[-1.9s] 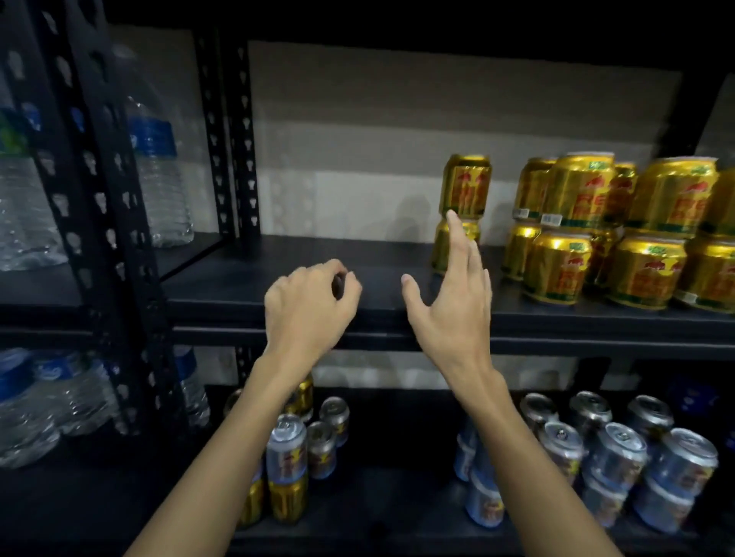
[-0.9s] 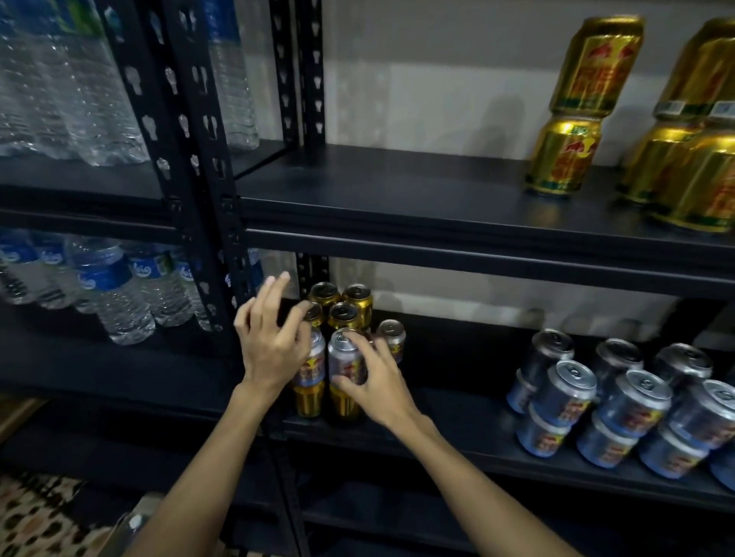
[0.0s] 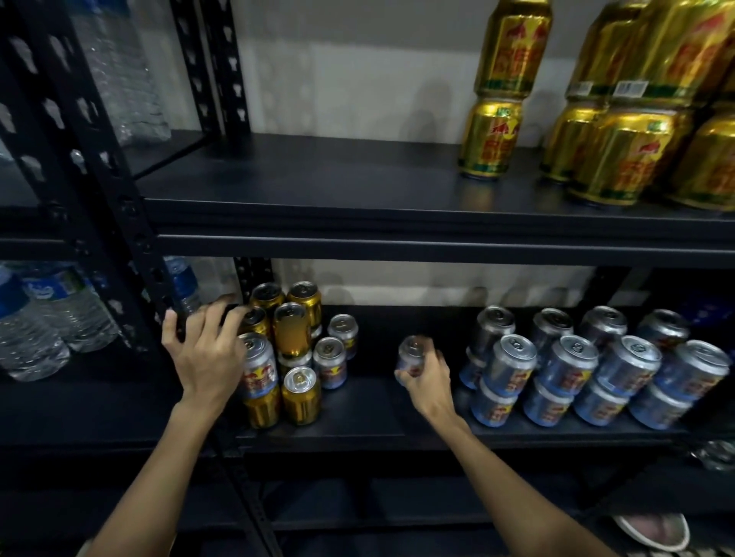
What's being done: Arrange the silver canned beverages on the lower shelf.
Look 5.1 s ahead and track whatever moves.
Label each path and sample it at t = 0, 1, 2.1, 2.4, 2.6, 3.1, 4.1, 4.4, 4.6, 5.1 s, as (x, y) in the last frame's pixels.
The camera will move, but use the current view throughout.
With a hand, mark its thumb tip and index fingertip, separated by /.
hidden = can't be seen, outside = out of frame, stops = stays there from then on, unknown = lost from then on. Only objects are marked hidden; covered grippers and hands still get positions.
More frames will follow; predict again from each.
silver and blue can: (330, 362) (330, 362) (330, 362) (328, 361) (330, 361) (399, 330) (424, 333) stops
right hand: (398, 375)/(414, 343) (404, 384)/(423, 347) (334, 369)/(334, 331) (324, 382)/(324, 345) (324, 382)/(324, 351) (387, 349)/(403, 316) (411, 352)/(428, 316) (410, 356)/(429, 314) (411, 358)/(438, 308) (410, 355)/(446, 306)

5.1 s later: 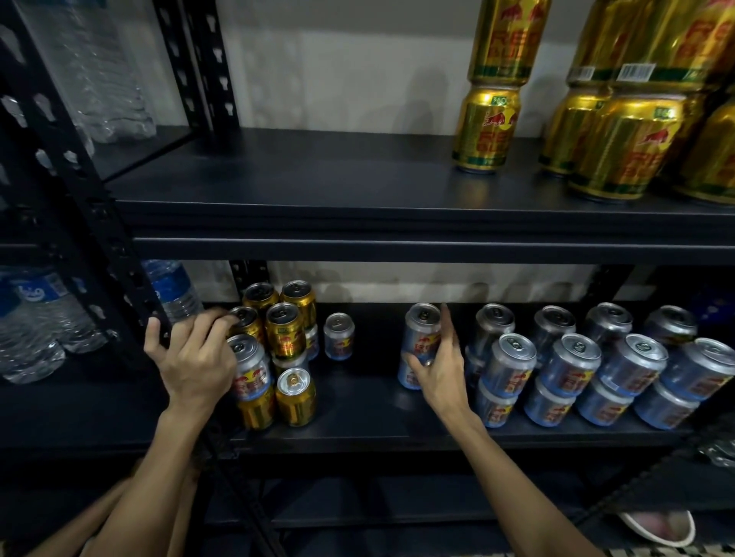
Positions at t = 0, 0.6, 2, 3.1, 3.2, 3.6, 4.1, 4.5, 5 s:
silver and blue can: (339, 336) (339, 336) (396, 390) (418, 399) (419, 399) (414, 409) stops
silver and blue can: (249, 368) (249, 368) (249, 368) (249, 368) (249, 368) (249, 368) (249, 368) (243, 365) (326, 354)
left hand: (200, 325)/(217, 316) (209, 321)/(224, 316) (194, 327)/(191, 291) (185, 323)/(197, 292) (183, 325)/(195, 294) (177, 345)/(177, 299) (179, 354)/(171, 313) (181, 352)/(182, 313) (187, 348)/(209, 329)
right hand: (406, 355)/(443, 305) (339, 351)/(350, 316) (386, 410)/(395, 372) (405, 425)/(420, 377) (401, 421)/(425, 373) (331, 397)/(343, 350) (240, 396)/(248, 335) (226, 393)/(238, 339) (308, 385)/(326, 333)

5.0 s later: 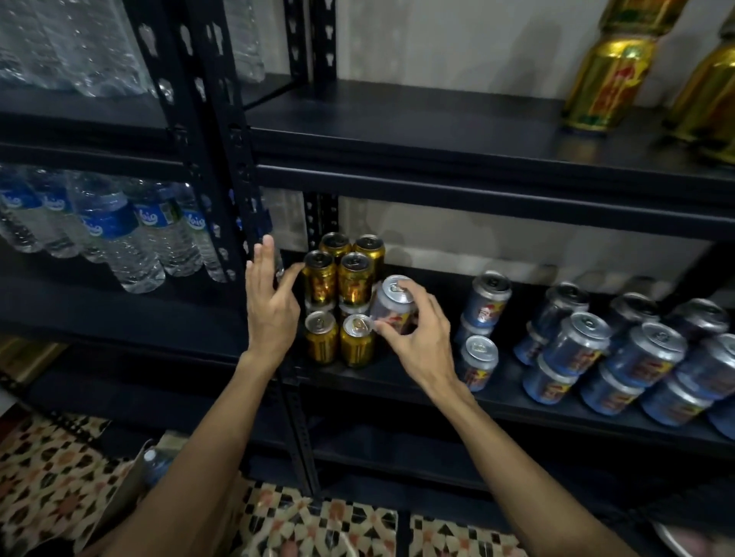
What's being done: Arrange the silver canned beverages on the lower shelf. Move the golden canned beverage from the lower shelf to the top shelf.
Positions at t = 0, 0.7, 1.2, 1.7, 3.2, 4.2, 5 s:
silver and blue can: (393, 303) (493, 329) stops
gold Red Bull can: (357, 340) (357, 340) (357, 340) (357, 340) (354, 336) (464, 242) (631, 100)
left hand: (277, 275)/(294, 262) (279, 286)/(303, 256) (280, 286)/(302, 261) (277, 287)/(300, 263) (280, 284)/(298, 274) (367, 117)/(385, 85) (419, 97)/(416, 110)
right hand: (376, 325)/(398, 282) (476, 346)/(499, 305) (471, 347)/(496, 305) (471, 346)/(514, 299) (343, 352)/(353, 319) (440, 249)/(483, 200) (613, 72)/(683, 28)

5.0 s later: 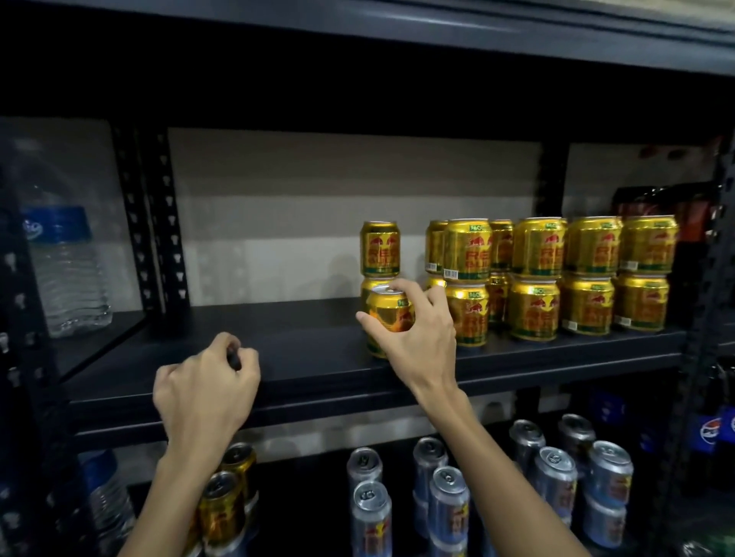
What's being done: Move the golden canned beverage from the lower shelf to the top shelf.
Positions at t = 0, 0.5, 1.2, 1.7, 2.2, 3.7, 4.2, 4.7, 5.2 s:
gold Red Bull can: (388, 318) (375, 315) (374, 314) (377, 315) stops
gold Red Bull can: outside outside outside outside outside outside outside outside (226, 534)
left hand: (237, 346)/(240, 352) (243, 341)/(239, 351) (256, 343)/(260, 338) (255, 342)/(259, 338) (247, 342)/(254, 340) (110, 541)/(136, 501) (109, 543)/(135, 513) (108, 550)/(134, 524) (123, 523)/(139, 492)
right hand: (361, 315)/(391, 286) (347, 334)/(386, 277) (342, 334)/(390, 279) (354, 337)/(390, 281) (353, 339)/(387, 280) outside outside outside outside/(235, 491)

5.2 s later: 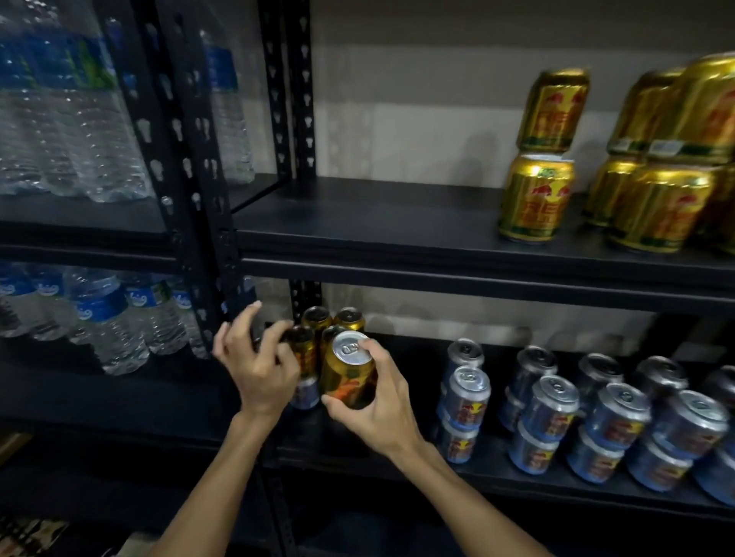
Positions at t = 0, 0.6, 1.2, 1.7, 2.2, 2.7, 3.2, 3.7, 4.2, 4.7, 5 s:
gold Red Bull can: (348, 369) (612, 72) (562, 108) (557, 107) (568, 110) stops
gold Red Bull can: (335, 352) (335, 352) (335, 352) (335, 352) (335, 352) (335, 352) (335, 352) (335, 352) (334, 352) (343, 347) (349, 325)
left hand: (272, 338)/(283, 319) (371, 195)/(367, 184) (367, 203)/(366, 216) (366, 200)/(367, 216) (369, 200)/(367, 221) (368, 203)/(366, 224) (327, 290)/(328, 259) (277, 350)/(287, 333) (265, 351)/(283, 337) (264, 335)/(277, 318) (260, 260)/(272, 235)
right hand: (325, 400)/(357, 339) (550, 126)/outside (531, 133)/(625, 39) (508, 153)/(630, 49) (509, 188)/(620, 83) (510, 191)/(610, 106) (396, 317)/(399, 290) (330, 367)/(340, 324) (324, 374)/(335, 333) (328, 374)/(346, 324) (329, 356)/(354, 299)

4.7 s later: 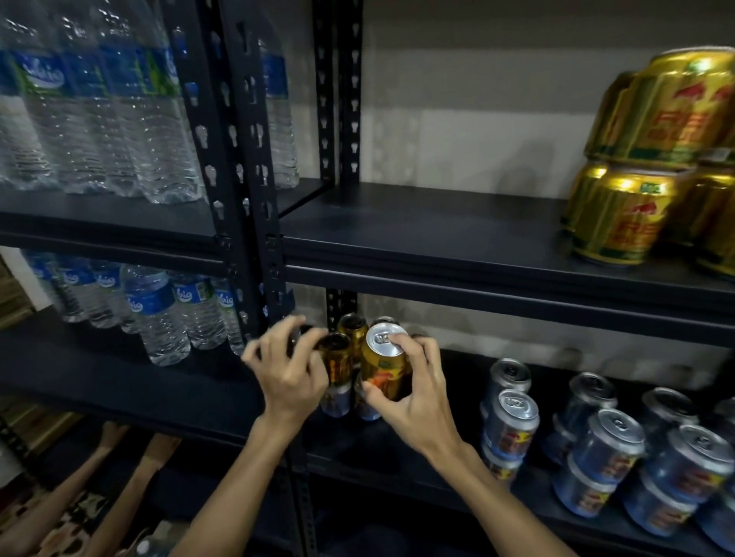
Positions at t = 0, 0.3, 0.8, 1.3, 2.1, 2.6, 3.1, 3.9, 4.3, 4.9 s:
gold Red Bull can: (384, 359) (392, 338) (465, 149) (484, 176) (478, 184) (485, 187) stops
gold Red Bull can: (334, 358) (334, 358) (334, 358) (334, 358) (334, 358) (334, 358) (334, 358) (334, 358) (336, 356) (352, 357)
left hand: (305, 341)/(319, 325) (307, 267)/(322, 243) (376, 202)/(378, 168) (385, 209)/(375, 191) (391, 212)/(379, 206) (389, 212)/(382, 209) (312, 331)/(302, 286) (287, 369)/(298, 322) (287, 372)/(302, 327) (294, 349)/(296, 337)
right hand: (367, 386)/(389, 337) (370, 369)/(401, 312) (432, 174)/(485, 92) (463, 188)/(493, 141) (466, 221)/(495, 153) (461, 216)/(524, 134) (396, 344)/(420, 296) (322, 383)/(343, 335) (321, 370)/(342, 328) (337, 372)/(360, 332)

